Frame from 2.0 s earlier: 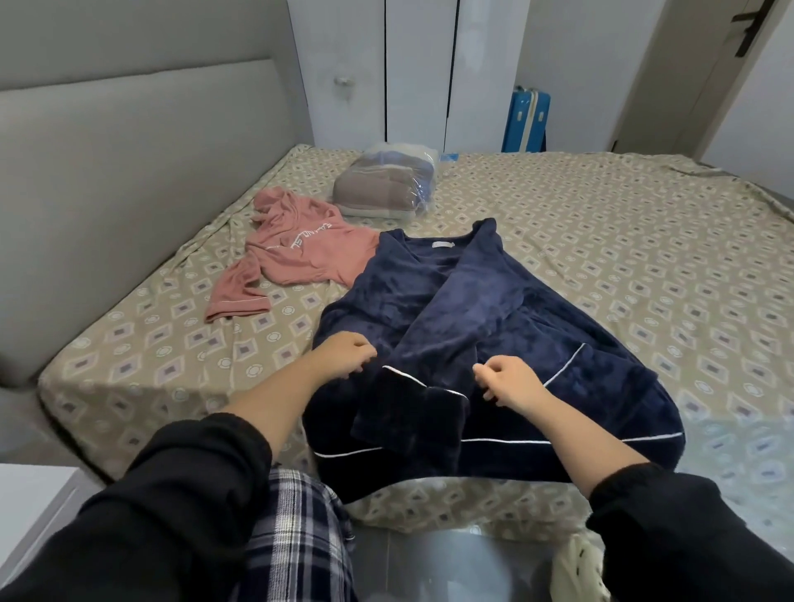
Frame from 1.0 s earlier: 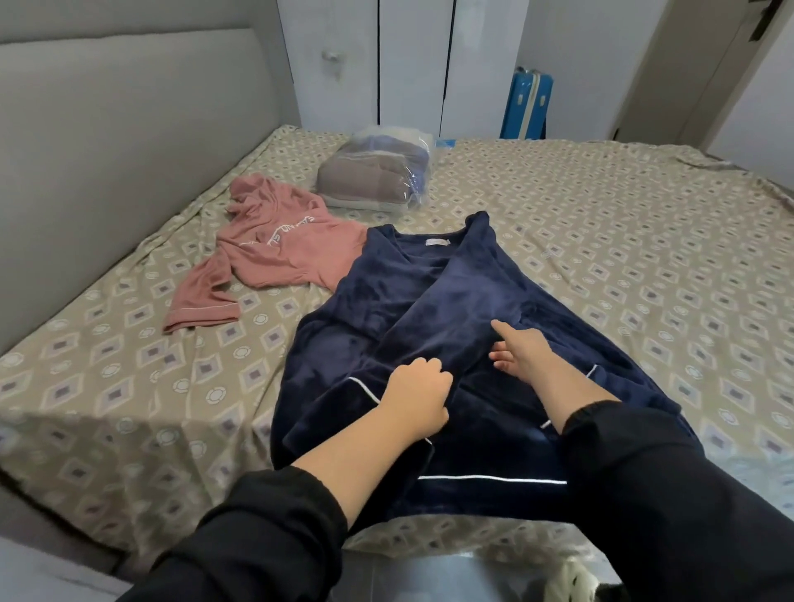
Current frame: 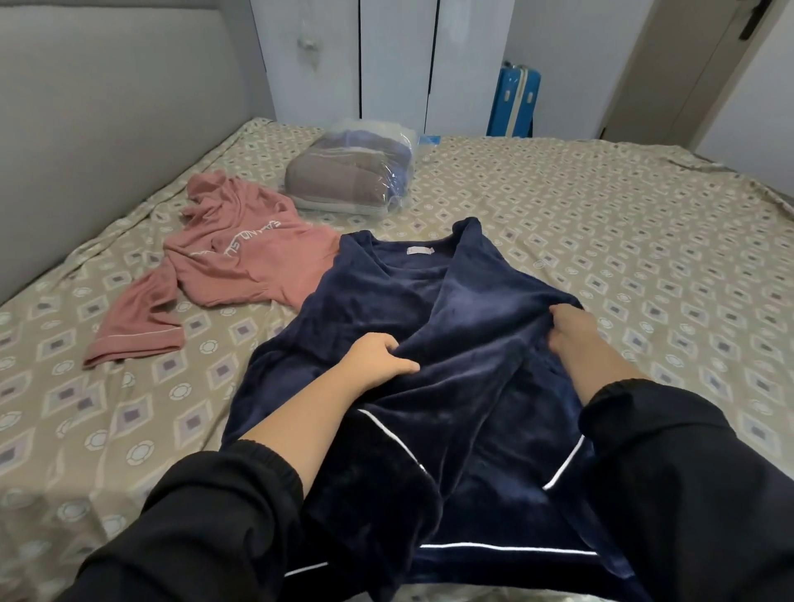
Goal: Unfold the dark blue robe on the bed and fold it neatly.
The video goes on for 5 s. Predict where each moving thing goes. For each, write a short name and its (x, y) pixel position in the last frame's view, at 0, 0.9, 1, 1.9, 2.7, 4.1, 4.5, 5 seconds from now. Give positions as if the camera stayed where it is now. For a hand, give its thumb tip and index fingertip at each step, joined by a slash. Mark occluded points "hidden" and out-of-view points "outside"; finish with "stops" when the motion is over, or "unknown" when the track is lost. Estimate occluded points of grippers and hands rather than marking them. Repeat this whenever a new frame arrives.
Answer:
dark blue robe: (440, 379) (454, 393) (454, 398) (447, 406) (428, 385) (428, 385) (428, 385) (421, 386)
left hand: (416, 366)/(393, 367) (418, 445)/(406, 455) (412, 455)/(405, 469) (380, 460)/(376, 381) (446, 391)/(430, 352) (428, 325)/(403, 298) stops
right hand: (545, 311)/(544, 309) (513, 448)/(506, 422) (511, 446)/(502, 438) (501, 486)/(507, 463) (508, 384)/(512, 343) (463, 314)/(450, 294) (484, 274)/(493, 259) (528, 281)/(530, 297)

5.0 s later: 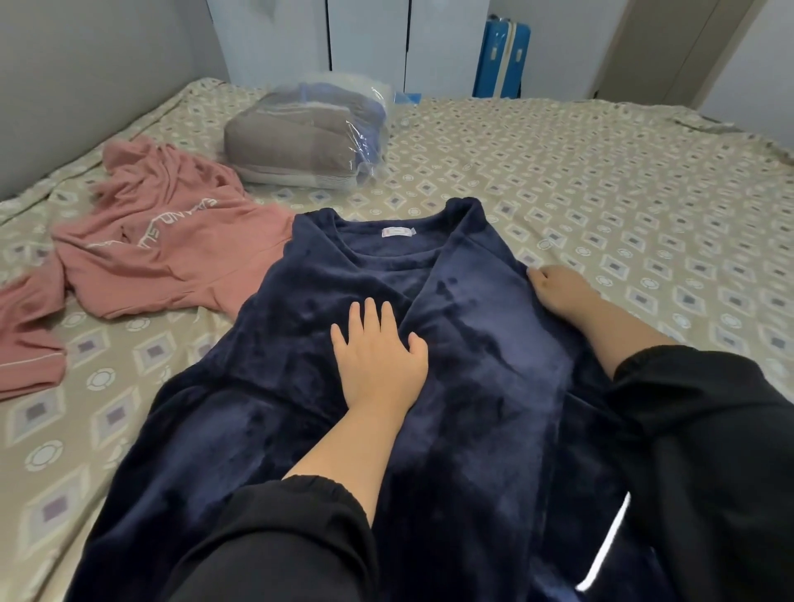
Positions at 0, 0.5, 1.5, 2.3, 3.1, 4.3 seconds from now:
dark blue robe: (403, 403) (401, 402) (430, 416) (449, 475) (420, 408) (425, 379)
left hand: (408, 331)/(382, 296) (409, 330)/(382, 296) (400, 357)/(382, 320) outside/(265, 562) (355, 344)/(337, 306) (291, 236)/(288, 196)
right hand: (534, 267)/(536, 287) (542, 269)/(547, 278) (468, 347)/(480, 315) outside/(505, 531) (435, 348)/(462, 308) (538, 219)/(525, 197)

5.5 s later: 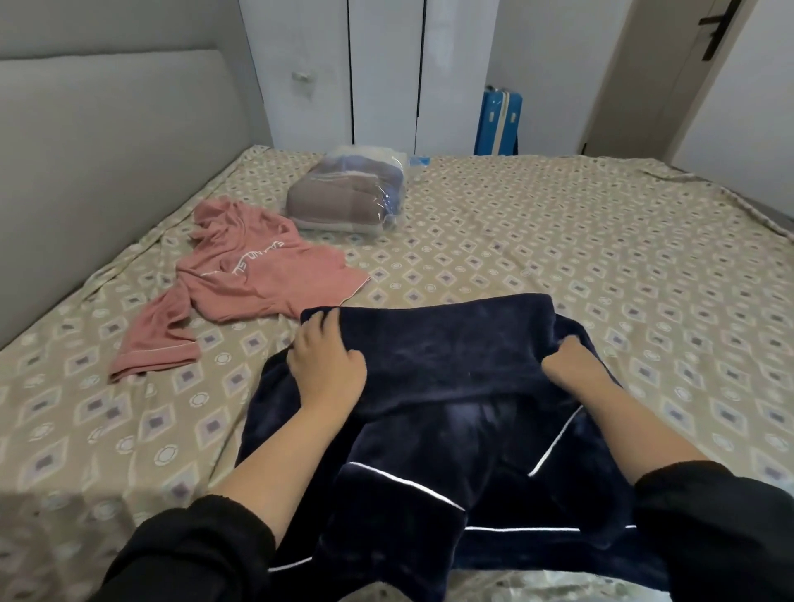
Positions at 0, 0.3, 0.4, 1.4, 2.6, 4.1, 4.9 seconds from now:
dark blue robe: (447, 416) (442, 418) (442, 418) (442, 418) (442, 418) (444, 371) (473, 419)
left hand: (347, 348)/(330, 305) (409, 369)/(395, 332) (408, 367)/(396, 330) (409, 370)/(397, 333) (376, 338)/(360, 310) (344, 265)/(348, 253) (332, 339)/(334, 317)
right hand: (552, 367)/(553, 361) (465, 359)/(459, 328) (491, 344)/(495, 321) (448, 345)/(454, 317) (522, 337)/(526, 317) (523, 257)/(516, 253) (579, 325)/(584, 300)

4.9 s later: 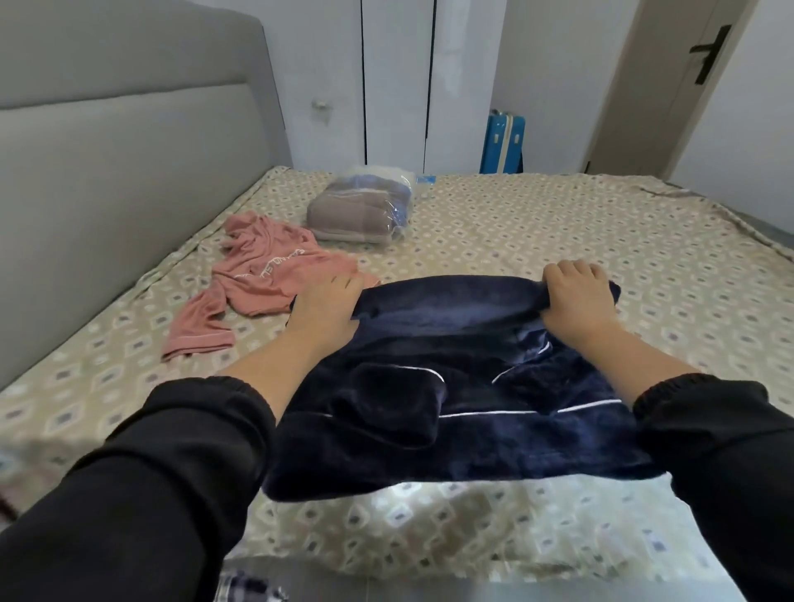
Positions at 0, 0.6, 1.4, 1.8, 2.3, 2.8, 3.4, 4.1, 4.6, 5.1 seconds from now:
dark blue robe: (459, 379) (457, 433) (438, 426) (438, 426) (438, 426) (438, 426) (428, 421) stops
left hand: (348, 323)/(350, 303) (384, 473)/(365, 475) (414, 403)/(404, 362) (411, 402)/(405, 360) (411, 402)/(406, 361) (346, 375)/(331, 352) (278, 368)/(275, 382) (388, 403)/(381, 364) (396, 387)/(384, 363) (436, 399)/(428, 358)
right hand: (554, 313)/(557, 291) (579, 472)/(569, 452) (468, 400)/(470, 366) (493, 373)/(495, 350) (478, 377)/(477, 349) (412, 370)/(420, 343) (418, 373)/(422, 347) (418, 378)/(422, 349) (487, 357)/(495, 338) (550, 353)/(555, 345)

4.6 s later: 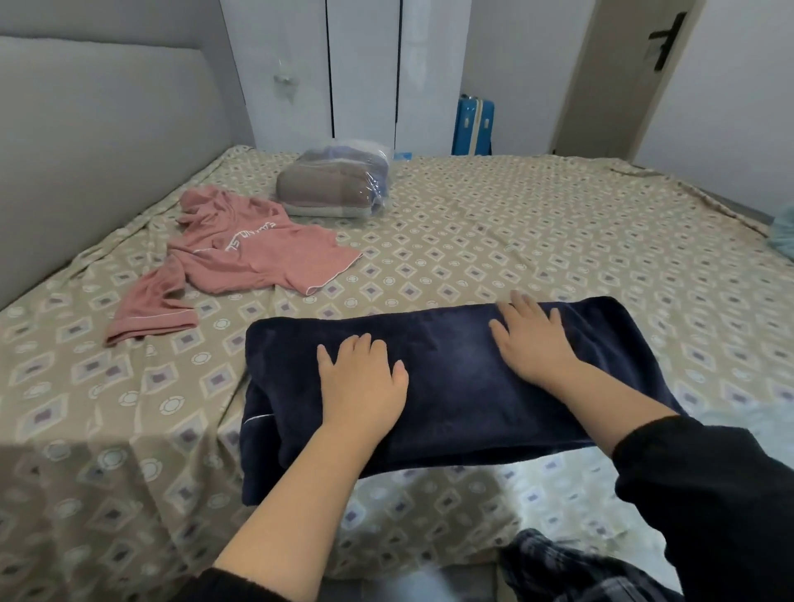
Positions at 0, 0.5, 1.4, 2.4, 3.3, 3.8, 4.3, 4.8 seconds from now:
dark blue robe: (453, 387) (453, 387) (462, 394) (385, 377) (510, 352) (516, 346) (527, 355) (506, 357)
left hand: (398, 356)/(381, 331) (443, 367)/(431, 324) (309, 361)/(260, 354) (207, 326)/(199, 325) (484, 308)/(484, 295) (441, 273)/(470, 256) (538, 367)/(513, 301) (502, 384)/(466, 313)
right hand: (493, 321)/(499, 303) (556, 316)/(558, 310) (450, 351)/(451, 323) (439, 266)/(425, 273) (575, 275)/(532, 305) (561, 329)/(549, 299) (559, 287)/(554, 310) (554, 300)/(558, 318)

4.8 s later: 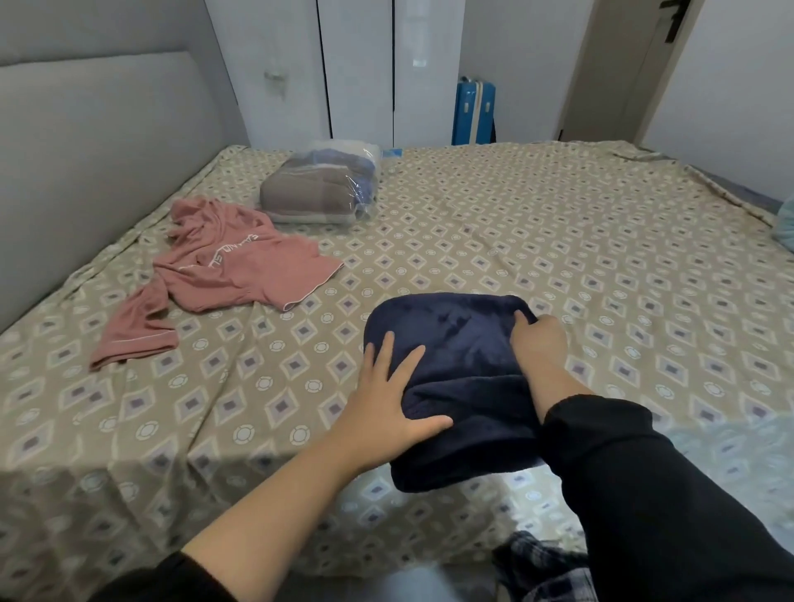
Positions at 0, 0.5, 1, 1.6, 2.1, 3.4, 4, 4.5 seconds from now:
dark blue robe: (462, 382) (462, 362) (454, 357) (445, 358) (452, 361) (445, 361) (435, 327) (395, 322)
left hand: (449, 414)/(420, 341) (428, 372)/(412, 302) (399, 362)/(402, 321) (338, 406)/(352, 399) (397, 347)/(386, 310) (428, 339)/(428, 301) (394, 319)/(377, 276) (331, 312)/(348, 214)
right hand: (521, 316)/(527, 333) (521, 318)/(522, 333) (422, 285)/(416, 265) (416, 308)/(417, 284) (455, 303)/(450, 286) (486, 335)/(537, 346) (468, 303)/(489, 297) (405, 320)/(391, 290)

